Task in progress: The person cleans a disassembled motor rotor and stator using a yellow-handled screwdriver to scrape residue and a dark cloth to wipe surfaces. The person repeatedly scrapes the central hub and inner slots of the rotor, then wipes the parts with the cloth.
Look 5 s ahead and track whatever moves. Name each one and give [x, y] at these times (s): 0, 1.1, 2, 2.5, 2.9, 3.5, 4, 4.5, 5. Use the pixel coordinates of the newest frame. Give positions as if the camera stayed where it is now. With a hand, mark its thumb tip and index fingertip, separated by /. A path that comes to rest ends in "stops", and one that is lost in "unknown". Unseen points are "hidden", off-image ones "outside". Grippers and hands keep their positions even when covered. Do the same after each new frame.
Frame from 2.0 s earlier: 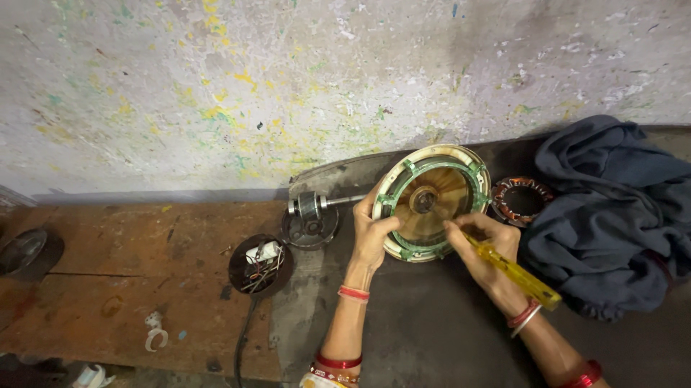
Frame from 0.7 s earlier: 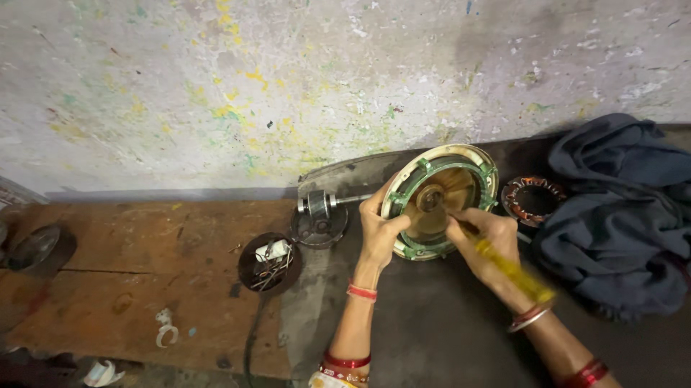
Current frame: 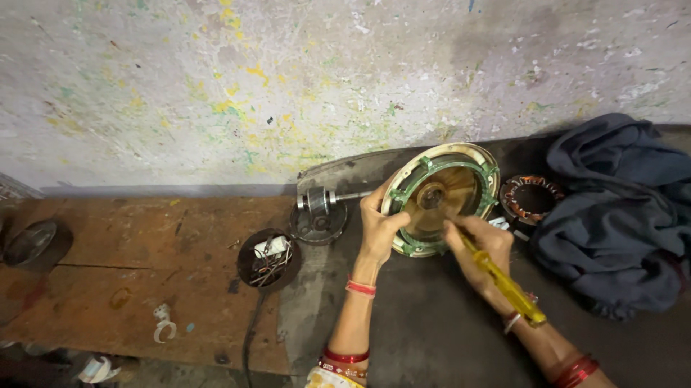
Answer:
round cream and green motor housing: [439, 199] [439, 201] [439, 211] [440, 218] stops
yellow-handled screwdriver: [492, 271] [513, 257] [529, 253] [513, 264] [479, 265] [444, 219] [462, 229] [492, 247] [497, 250]
dark blue cloth: [620, 212] [620, 212] [620, 212] [620, 212] [620, 212] [620, 212] [621, 218] [600, 228] [609, 228]
left hand: [405, 216]/[405, 172] [406, 217]/[405, 173] [407, 205]/[400, 187] [411, 209]/[393, 191] [477, 233]/[467, 238] [446, 209]/[457, 222] [465, 222]/[472, 237] [496, 244]/[501, 260] [502, 250]/[504, 263]
right hand: [447, 226]/[450, 213] [455, 212]/[445, 214] [483, 208]/[482, 202] [478, 211]/[487, 210] [475, 224]/[477, 205] [615, 230]/[625, 207] [625, 221]/[641, 224] [617, 217]/[604, 211] [555, 238]/[572, 252]

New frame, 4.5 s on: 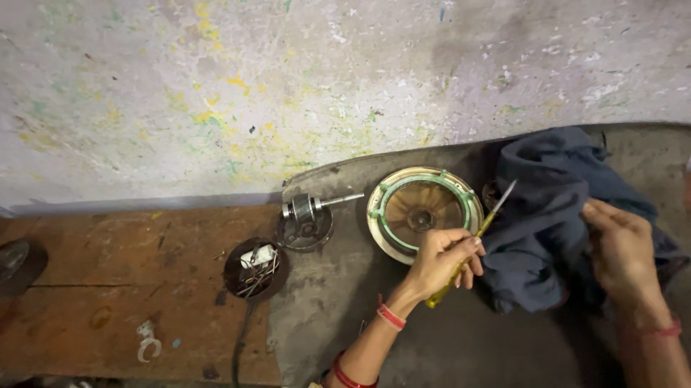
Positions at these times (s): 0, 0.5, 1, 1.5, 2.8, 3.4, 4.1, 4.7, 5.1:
yellow-handled screwdriver: [473, 242] [478, 245] [499, 275] [494, 269] [494, 267] [498, 261] [481, 246] [375, 204] [371, 241]
dark blue cloth: [572, 218] [580, 218] [580, 215] stops
left hand: [476, 240]/[482, 255] [482, 245]/[485, 257] [497, 269]/[494, 294] [494, 264]/[491, 288] [494, 262]/[493, 282] [502, 262]/[498, 275] [483, 243]/[485, 257] [380, 200]/[372, 207] [369, 215]/[356, 222]
right hand: [587, 206]/[575, 202] [531, 230]/[548, 243] [578, 231]/[568, 209] [559, 233]/[557, 219] [574, 224]/[590, 222] [552, 225]/[566, 232] [552, 239]/[569, 226] [506, 263]/[524, 256] [526, 253]/[532, 250]

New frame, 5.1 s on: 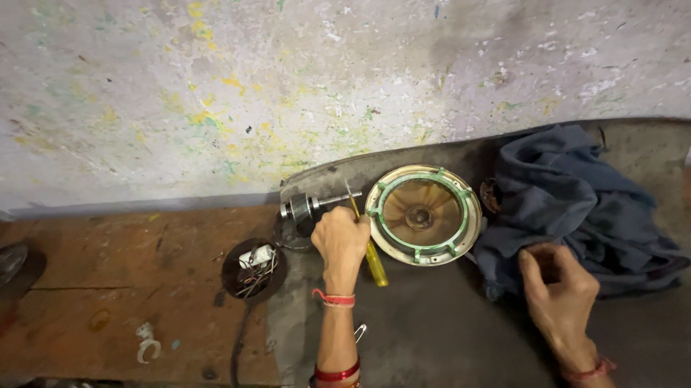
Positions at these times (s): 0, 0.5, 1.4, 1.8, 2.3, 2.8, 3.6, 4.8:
yellow-handled screwdriver: [367, 241] [394, 272] stops
dark blue cloth: [577, 212] [576, 214] [546, 226] [595, 221] [576, 217] [528, 237] [532, 240] [541, 227]
left hand: [365, 216]/[353, 223] [366, 209]/[355, 227] [446, 252]/[455, 228] [480, 278]/[496, 262] [376, 210]/[376, 208] [383, 204]/[374, 204] [377, 206]/[366, 222] [369, 206]/[364, 206]
right hand: [521, 253]/[527, 250] [508, 282]/[504, 261] [605, 194]/[621, 178] [609, 160]/[623, 153] [486, 207]/[486, 180] [425, 215]/[420, 199] [495, 196]/[501, 209] [419, 239]/[422, 221]

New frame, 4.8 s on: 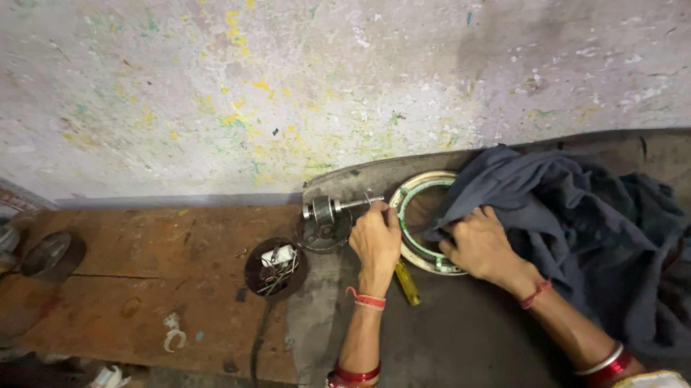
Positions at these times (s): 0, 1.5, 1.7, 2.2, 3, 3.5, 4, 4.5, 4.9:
round cream and green motor housing: [439, 222] [448, 223] [447, 226] [452, 223] [437, 201] [439, 201] [441, 199] [449, 199] [441, 202]
dark blue cloth: [572, 239] [591, 241] [594, 245] [604, 241] [592, 242] [587, 241] stops
left hand: [391, 208]/[385, 209] [393, 203]/[388, 199] [408, 201]/[395, 199] [421, 223]/[397, 187] [421, 218]/[395, 175] [423, 224]/[410, 176] [425, 228]/[417, 179] [431, 228]/[425, 180] [424, 222]/[417, 176]
right hand: [441, 245]/[444, 226] [434, 231]/[450, 227] [444, 220]/[450, 211] [465, 216]/[467, 207] [439, 231]/[437, 220] [453, 233]/[450, 229] [442, 221]/[444, 222] [446, 208]/[441, 207] [471, 225]/[470, 221]

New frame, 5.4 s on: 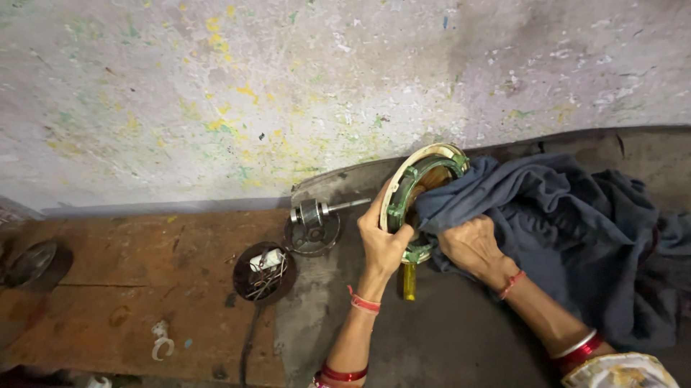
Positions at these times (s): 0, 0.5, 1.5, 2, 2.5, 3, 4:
round cream and green motor housing: [423, 202] [421, 200] [427, 201] [412, 202] stops
dark blue cloth: [561, 239] [560, 237] [559, 241] [560, 238] [561, 240] [551, 237] [570, 206]
left hand: [406, 223]/[396, 177] [406, 223]/[394, 177] [413, 230]/[406, 185] [392, 224]/[379, 180] stops
right hand: [442, 225]/[436, 216] [432, 223]/[430, 223] [437, 206]/[431, 214] [455, 209]/[457, 186] [447, 220]/[459, 227] [431, 274]/[440, 276] [635, 150]/[597, 137]

